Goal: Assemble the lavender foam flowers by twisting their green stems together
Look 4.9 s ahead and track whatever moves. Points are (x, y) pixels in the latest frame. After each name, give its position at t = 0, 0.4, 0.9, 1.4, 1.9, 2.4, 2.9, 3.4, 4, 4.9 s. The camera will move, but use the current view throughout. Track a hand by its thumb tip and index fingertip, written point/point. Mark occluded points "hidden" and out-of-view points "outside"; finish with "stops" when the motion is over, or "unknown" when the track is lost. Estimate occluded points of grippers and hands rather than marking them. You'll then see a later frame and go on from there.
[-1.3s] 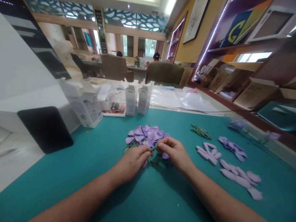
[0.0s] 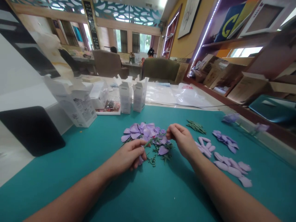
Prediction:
long green flower stem: (147, 144) (144, 139) (144, 138) (144, 139) (144, 139) (145, 140) (145, 143) (147, 144) (147, 144) (147, 147)
left hand: (145, 149)/(148, 144) (144, 144)/(144, 144) (144, 144)/(142, 145) (144, 144)/(143, 144) (144, 144)/(143, 143) (144, 144)/(144, 146) (144, 148)/(144, 151) (144, 145)/(149, 143) (144, 148)/(149, 146) (145, 149)/(148, 153)
right hand: (169, 125)/(167, 133) (176, 120)/(176, 133) (167, 127)/(175, 140) (167, 128)/(172, 139) (159, 137)/(162, 145) (156, 148)/(159, 149) (157, 141)/(156, 141) (156, 141)/(154, 139) (155, 142)/(153, 139) (154, 145)/(152, 143)

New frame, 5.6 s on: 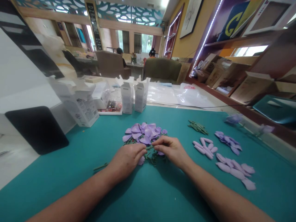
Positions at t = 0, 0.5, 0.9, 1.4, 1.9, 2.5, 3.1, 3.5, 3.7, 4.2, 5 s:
left hand: (146, 151)/(147, 156) (147, 149)/(147, 156) (146, 148)/(148, 154) (144, 146)/(143, 153) (140, 159)/(138, 157) (138, 153)/(139, 154) (141, 151)/(139, 154) (142, 151)/(139, 155) (142, 151)/(139, 155) (143, 148)/(141, 152) (143, 147)/(140, 154)
right hand: (154, 148)/(152, 146) (153, 148)/(151, 144) (155, 143)/(155, 142) (157, 138)/(159, 143) (154, 164)/(152, 161) (151, 155)/(149, 157) (153, 155)/(155, 160) (155, 160)/(156, 163) (157, 157)/(156, 160) (156, 145)/(156, 144) (156, 141)/(156, 138)

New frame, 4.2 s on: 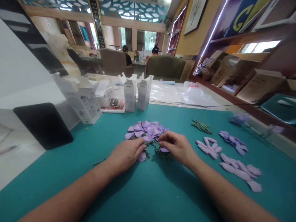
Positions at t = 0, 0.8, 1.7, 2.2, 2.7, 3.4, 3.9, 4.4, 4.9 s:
left hand: (145, 146)/(143, 150) (146, 145)/(143, 151) (147, 145)/(145, 152) (148, 147)/(148, 151) (149, 149)/(148, 153) (149, 149)/(151, 150) (150, 151)/(148, 156) (146, 145)/(151, 141) (147, 148)/(150, 146)
right hand: (158, 143)/(158, 142) (158, 139)/(158, 137) (160, 138)/(161, 142) (159, 141)/(158, 144) (158, 144)/(157, 148) (155, 146)/(153, 148) (154, 147)/(154, 150) (166, 130)/(166, 137) (174, 123)/(180, 137)

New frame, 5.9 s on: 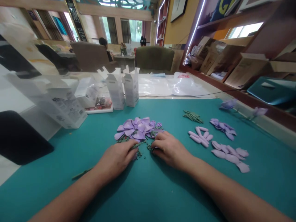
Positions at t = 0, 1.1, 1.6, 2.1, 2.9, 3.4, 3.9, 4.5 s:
long green flower stem: (139, 144) (139, 144) (139, 144) (139, 145) (141, 148) (143, 150) (144, 152) (139, 150)
left hand: (137, 149)/(139, 145) (137, 149)/(138, 149) (137, 149)/(138, 150) (137, 151)/(138, 152) (140, 152)/(139, 156) (142, 154)/(142, 157) (142, 155)/(141, 160) (138, 153)/(139, 157)
right hand: (154, 149)/(153, 151) (157, 142)/(155, 145) (155, 147)/(152, 149) (153, 148)/(155, 151) (153, 145)/(149, 144) (151, 150)/(147, 149) (149, 152)/(147, 151) (147, 151)/(140, 151)

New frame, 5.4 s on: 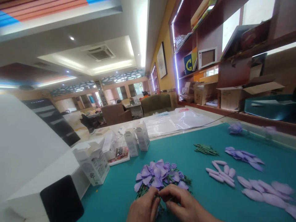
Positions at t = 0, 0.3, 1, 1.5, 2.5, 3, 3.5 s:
long green flower stem: (157, 195) (158, 197) (159, 192) (160, 197) (161, 194) (164, 199) (164, 200)
left hand: (154, 199)/(158, 200) (156, 198)/(159, 204) (157, 192)/(157, 199) (159, 199)/(161, 207) (161, 199)/(162, 206) (162, 202)/(164, 211) (162, 203)/(165, 208)
right hand: (169, 206)/(157, 200) (168, 209)/(158, 204) (171, 206)/(172, 212) (170, 208)/(173, 217) (168, 197)/(168, 192) (168, 202)/(166, 198) (166, 201)/(164, 200)

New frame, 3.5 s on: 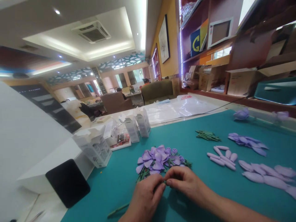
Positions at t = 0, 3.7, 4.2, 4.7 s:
long green flower stem: (164, 181) (159, 177) (160, 177) (156, 175)
left hand: (162, 184)/(166, 188) (160, 178)/(161, 186) (160, 179)/(161, 186) (156, 173)/(157, 178)

